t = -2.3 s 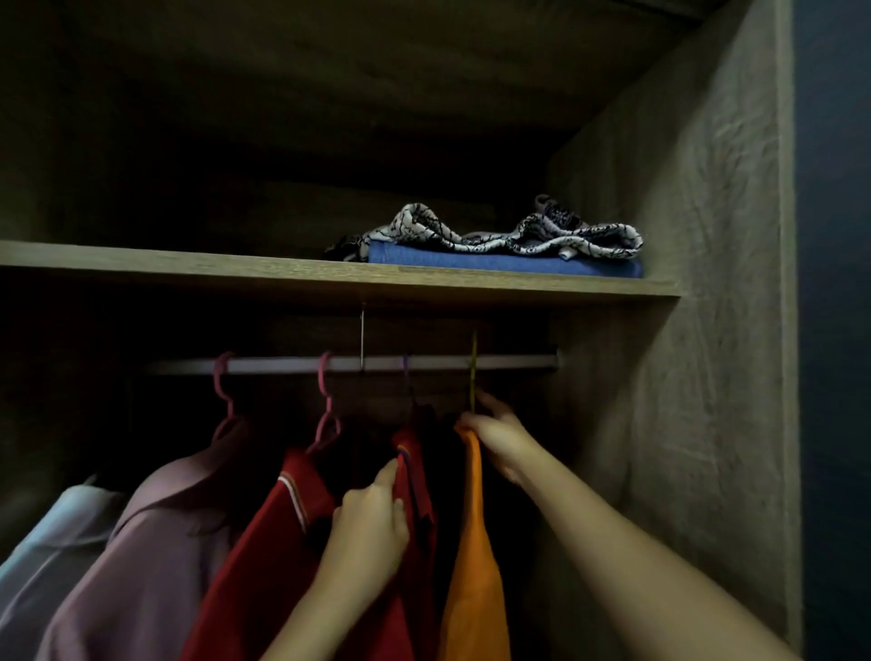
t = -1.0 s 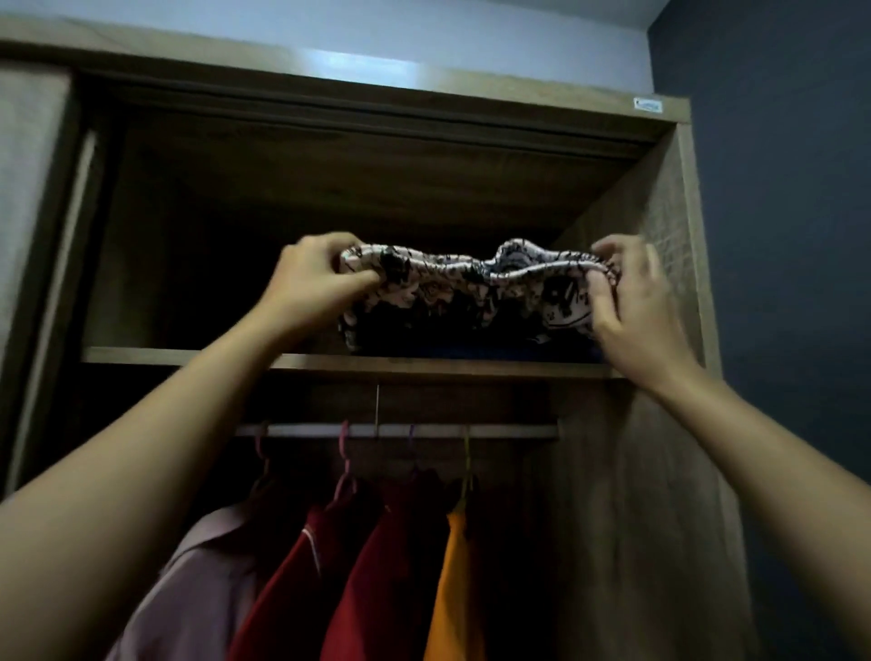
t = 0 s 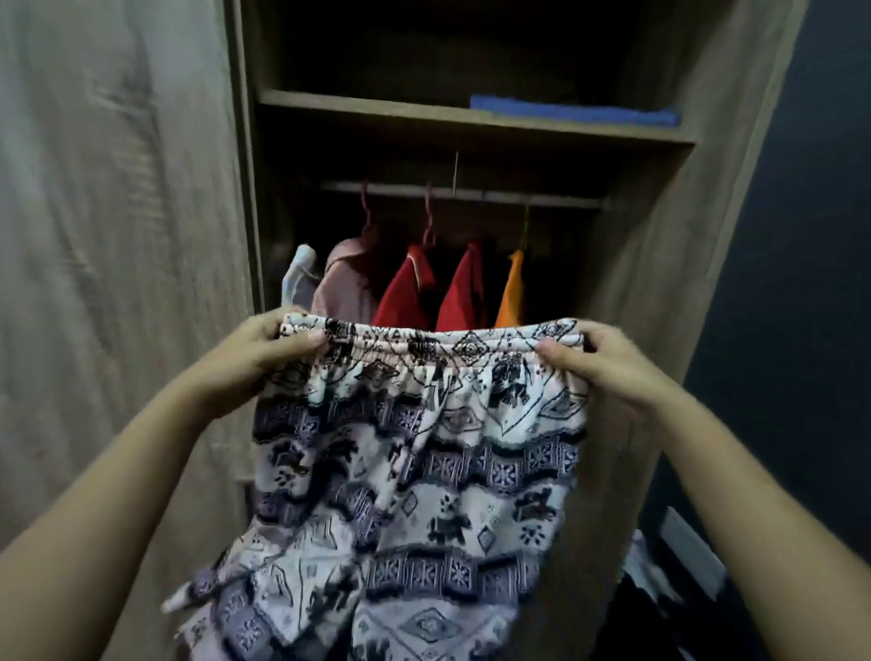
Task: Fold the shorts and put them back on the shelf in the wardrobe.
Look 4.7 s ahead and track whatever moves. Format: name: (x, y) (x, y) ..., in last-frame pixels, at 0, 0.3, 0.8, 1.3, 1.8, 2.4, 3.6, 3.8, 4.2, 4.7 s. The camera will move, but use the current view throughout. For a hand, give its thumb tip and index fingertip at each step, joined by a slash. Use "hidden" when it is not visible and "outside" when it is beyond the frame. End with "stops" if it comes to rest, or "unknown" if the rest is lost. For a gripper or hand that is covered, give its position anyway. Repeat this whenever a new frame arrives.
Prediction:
black and white elephant-print shorts: (408, 491) (417, 520) (429, 534) (440, 528) (422, 569) (454, 539) (442, 465) (443, 479) (450, 524) (427, 566)
left hand: (333, 337)/(329, 346) (367, 387)/(372, 386) (449, 426)/(430, 403) (409, 400)/(415, 383) (398, 401)/(415, 384) (425, 421)/(396, 395) (339, 585)/(339, 539) (339, 569)/(362, 538) (402, 554)/(431, 530) (402, 450)/(402, 455)
right hand: (539, 348)/(530, 339) (476, 387)/(470, 406) (464, 389)/(438, 395) (461, 436)/(469, 371) (465, 443)/(494, 440) (436, 429)/(457, 401) (479, 328)/(487, 320) (485, 329)/(502, 310) (479, 361)/(480, 353) (433, 419)/(407, 437)

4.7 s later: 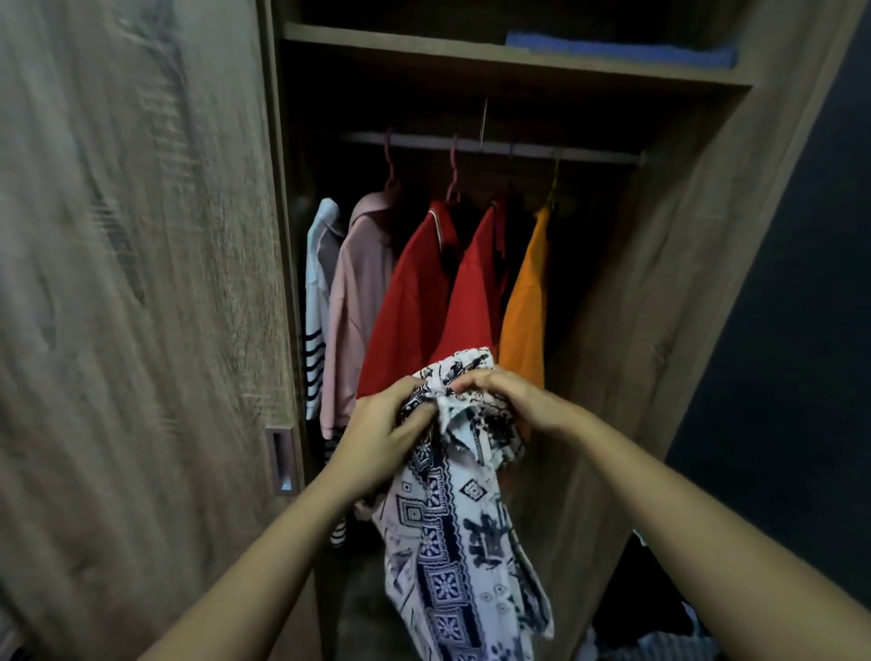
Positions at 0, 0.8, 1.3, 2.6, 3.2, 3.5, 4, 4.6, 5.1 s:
black and white elephant-print shorts: (456, 511) (446, 483) (420, 473) (443, 537) (419, 495) (426, 480) (407, 466) (422, 432) (442, 461)
left hand: (434, 401)/(433, 406) (379, 458)/(369, 445) (373, 382)/(350, 365) (372, 441)/(375, 458) (372, 435)/(374, 408) (369, 466)/(383, 401) (353, 434)/(356, 389) (367, 390)/(360, 383) (390, 443)/(389, 387)
right hand: (464, 372)/(437, 390) (469, 389)/(460, 388) (489, 394)/(481, 411) (509, 451)/(498, 470) (504, 440)/(506, 406) (506, 430)/(491, 422) (469, 482)/(490, 401) (491, 401)/(520, 380) (489, 443)/(520, 416)

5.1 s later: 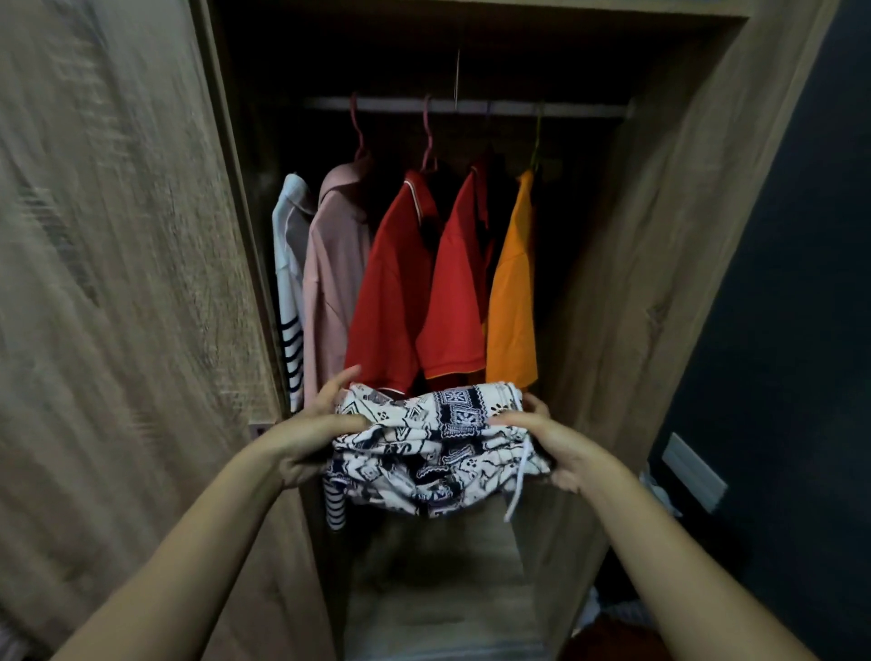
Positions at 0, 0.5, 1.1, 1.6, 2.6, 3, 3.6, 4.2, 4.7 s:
black and white elephant-print shorts: (433, 447) (509, 115) outside outside outside outside outside outside hidden
wooden sliding wardrobe door: (133, 327) (133, 327) (133, 327) (133, 327) (133, 327) (133, 327) (133, 327) (133, 327) (22, 321)
left hand: (377, 433)/(373, 374) (419, 100)/(442, 73) outside outside outside outside outside (280, 216)/(277, 153) (217, 282)/(204, 211)
right hand: (481, 426)/(512, 394) (607, 93)/(624, 47) outside outside outside outside outside (299, 345)/(298, 310) (269, 492)/(270, 461)

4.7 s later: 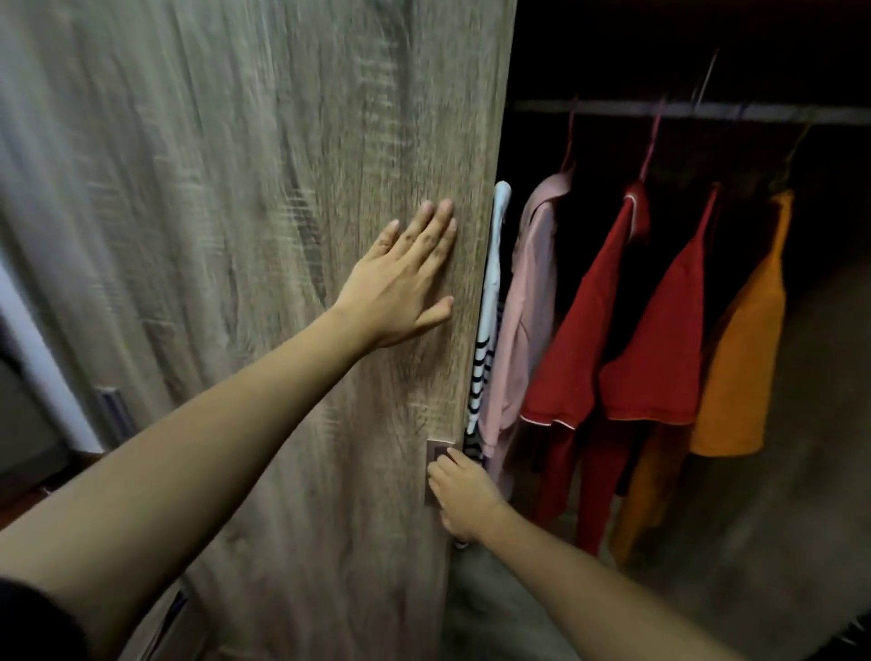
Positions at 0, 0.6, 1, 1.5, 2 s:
wooden sliding wardrobe door: (279, 320) (379, 321) (564, 318) (767, 346) (849, 344)
left hand: (450, 298)/(445, 220) (562, 311)/(562, 227) (748, 317)/(781, 249) outside outside
right hand: (443, 516)/(439, 481) (513, 503)/(494, 470) (683, 535)/(649, 498) (830, 549)/(800, 513) outside/(849, 521)

